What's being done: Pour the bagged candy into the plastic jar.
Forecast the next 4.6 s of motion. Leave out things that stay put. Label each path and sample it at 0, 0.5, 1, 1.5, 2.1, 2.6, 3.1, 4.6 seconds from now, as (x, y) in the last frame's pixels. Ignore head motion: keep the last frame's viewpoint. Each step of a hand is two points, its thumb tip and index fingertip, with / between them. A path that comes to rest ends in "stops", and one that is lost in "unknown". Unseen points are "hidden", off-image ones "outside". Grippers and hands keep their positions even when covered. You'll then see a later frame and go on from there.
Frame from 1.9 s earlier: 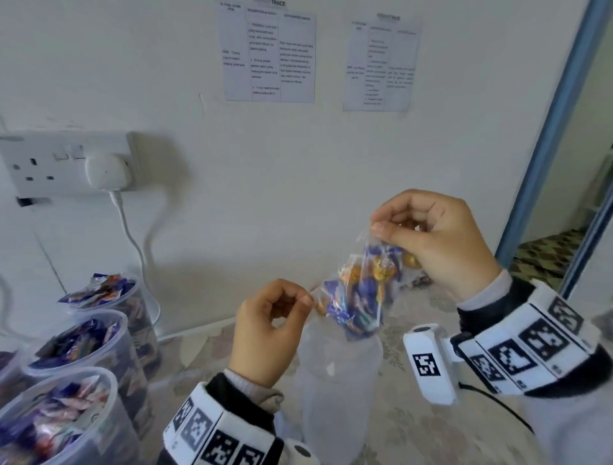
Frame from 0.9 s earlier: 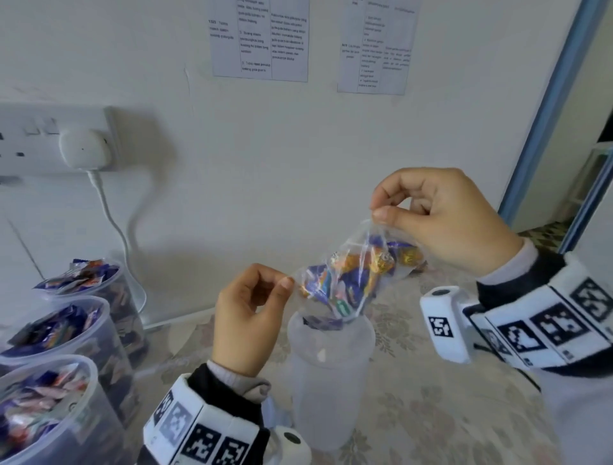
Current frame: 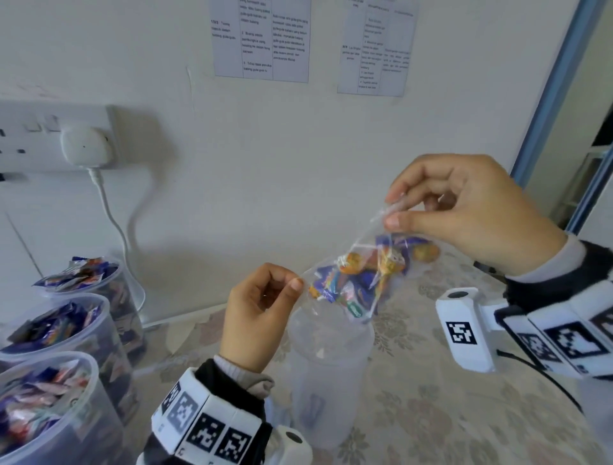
clear bag of blue and orange candy: (366, 268) (364, 276) (358, 275) (359, 276) (362, 274) (357, 283) (357, 274) (363, 274)
left hand: (304, 280)/(300, 288) (299, 285)/(304, 284) (296, 285)/(301, 291) (319, 293)/(310, 298) (311, 295)/(318, 296) (309, 291)/(314, 292) (310, 288)/(312, 293) (307, 291)/(307, 292)
right hand: (378, 231)/(385, 211) (364, 221)/(372, 211) (369, 221)/(377, 216) (363, 225)/(368, 221) (365, 225)/(371, 221) (364, 224)/(372, 223) (368, 214)/(378, 212) (368, 211)/(380, 211)

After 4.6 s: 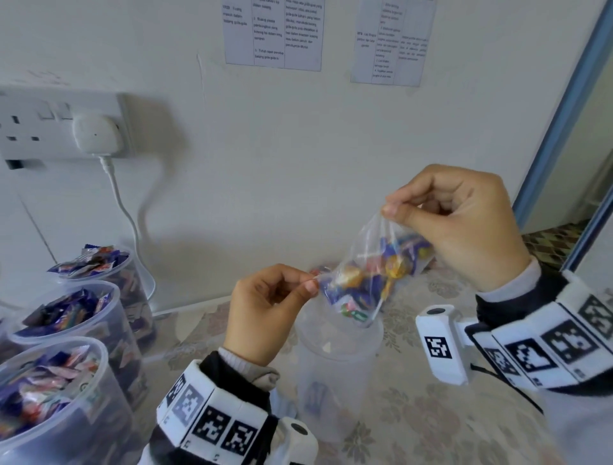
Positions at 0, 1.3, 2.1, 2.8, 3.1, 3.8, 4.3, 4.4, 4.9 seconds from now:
clear bag of blue and orange candy: (374, 268) (370, 272) (362, 272) (372, 260) (360, 259) (351, 257) (359, 258) (358, 256) (344, 250)
left hand: (316, 285)/(315, 285) (323, 284)/(321, 280) (320, 283)/(316, 290) (317, 281)/(313, 289) (305, 282)/(304, 289) (297, 286)/(297, 292) (300, 295)/(300, 295) (300, 298)/(300, 296) (272, 278)/(271, 273)
right hand: (380, 203)/(393, 203) (378, 220)/(381, 218) (373, 198)/(382, 202) (379, 202)/(385, 199) (380, 196)/(366, 196) (397, 208)/(390, 201) (386, 189)/(385, 184) (385, 187)/(384, 182) (382, 195)/(378, 203)

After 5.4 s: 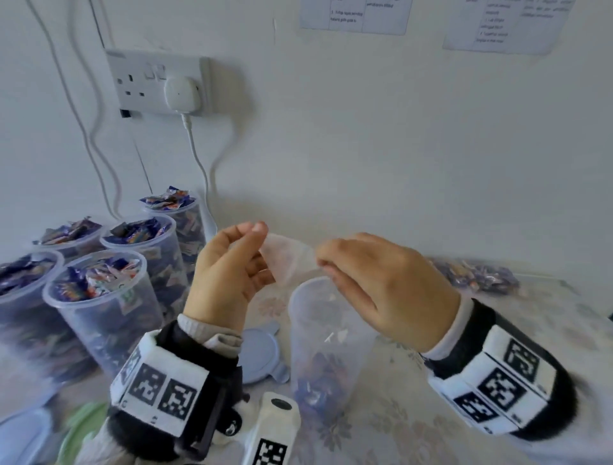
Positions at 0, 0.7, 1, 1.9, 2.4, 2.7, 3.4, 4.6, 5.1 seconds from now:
clear bag of blue and orange candy: (290, 261) (310, 300) (345, 343) (322, 405) stops
clear bag of mixed lollipops: (359, 267) (359, 267) (359, 267) (359, 267) (359, 267) (499, 299) (484, 392) (478, 413) (470, 395)
clear plastic jar: (328, 350) (376, 322) (425, 285) (379, 336) stops
left hand: (259, 223)/(258, 225) (271, 298)/(250, 271) (319, 338)/(331, 330) (339, 303)/(336, 281) (340, 309)/(330, 278) (333, 308)/(327, 281) (419, 390)/(433, 398) (463, 389)/(458, 403) (447, 391)/(449, 405)
right hand: (329, 267)/(322, 257) (426, 307)/(420, 297) (481, 273)/(459, 258) (399, 274)/(379, 271) (373, 279)/(362, 261) (379, 258)/(378, 260) (451, 376)/(473, 376) (467, 396)/(476, 410) (503, 377)/(513, 386)

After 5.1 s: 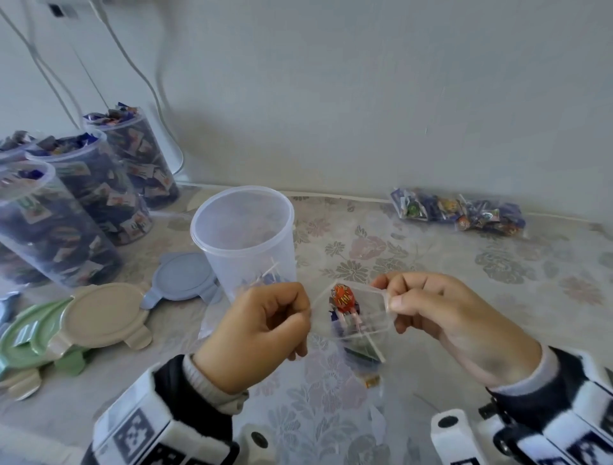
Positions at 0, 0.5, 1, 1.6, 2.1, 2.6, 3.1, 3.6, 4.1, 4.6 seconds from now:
clear bag of mixed lollipops: (354, 331) (372, 330) (367, 261) (305, 201) (296, 139) (287, 125) (284, 125) (272, 141) (274, 125) (270, 124)
left hand: (308, 321)/(312, 336) (345, 255)/(372, 260) (332, 179)/(362, 178) (258, 135)/(248, 133) (204, 124)/(209, 127) (205, 142)/(204, 145) (206, 152)/(208, 151) (227, 178)/(225, 163) (206, 163)/(206, 151) (203, 159)/(202, 156)
right hand: (391, 314)/(399, 326) (426, 317)/(419, 323) (382, 241)/(356, 256) (411, 205)/(399, 196) (355, 64)/(361, 55) (313, 30)/(319, 21) (283, 14)/(288, 11) (269, 43)/(271, 38) (284, 19)/(287, 12) (271, 17)/(274, 10)

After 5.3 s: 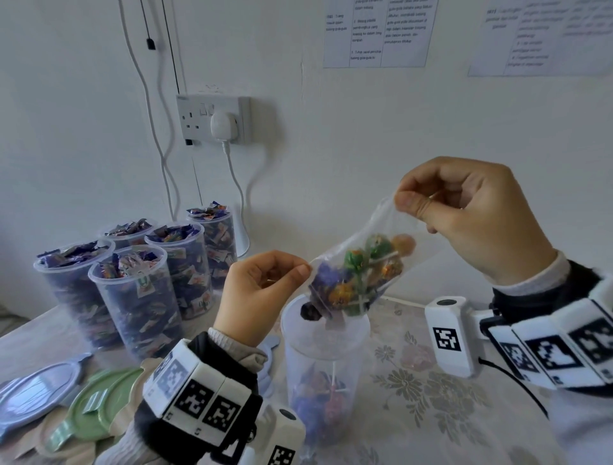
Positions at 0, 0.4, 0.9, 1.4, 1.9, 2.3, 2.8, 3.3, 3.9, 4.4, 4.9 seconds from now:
clear bag of mixed lollipops: (364, 264) (364, 268) (367, 260) (366, 260) (367, 264) (351, 265) (358, 258) (350, 256) (348, 241) (342, 250) (333, 264)
left hand: (306, 268)/(309, 269) (308, 265)/(310, 265) (309, 264)/(311, 264) (306, 266)/(311, 265) (310, 272)/(314, 272) (295, 270)/(299, 270) (302, 275)/(304, 275) (298, 287)/(299, 283) (292, 278)/(294, 272) (288, 288)/(291, 284) (293, 298)/(292, 291)
right hand: (392, 197)/(398, 198) (396, 195)/(405, 195) (398, 186)/(405, 187) (394, 186)/(402, 187) (384, 179)/(393, 186) (371, 231)/(374, 212) (390, 208)/(396, 209) (367, 209)/(372, 211) (380, 181)/(386, 192) (378, 210)/(377, 203) (365, 201)/(359, 200)

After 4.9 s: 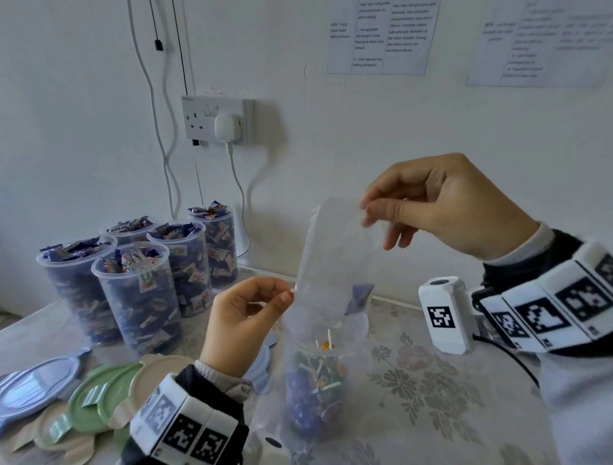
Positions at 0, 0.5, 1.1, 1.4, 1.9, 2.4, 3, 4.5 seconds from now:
clear bag of mixed lollipops: (335, 261) (326, 249) (324, 250) (337, 262) (339, 260) (333, 221) (269, 287) hidden
left hand: (295, 294)/(294, 286) (273, 289)/(276, 284) (295, 294)/(289, 280) (301, 290)/(303, 272) (309, 285)/(320, 269) (269, 268)/(261, 261) (237, 301)/(227, 292) (298, 303)/(300, 283)
right hand: (368, 201)/(361, 200) (367, 198)/(361, 198) (366, 217)/(371, 210) (372, 238)/(373, 233) (380, 231)/(370, 241) (389, 207)/(386, 203) (328, 345)/(323, 316) (362, 340)/(349, 314)

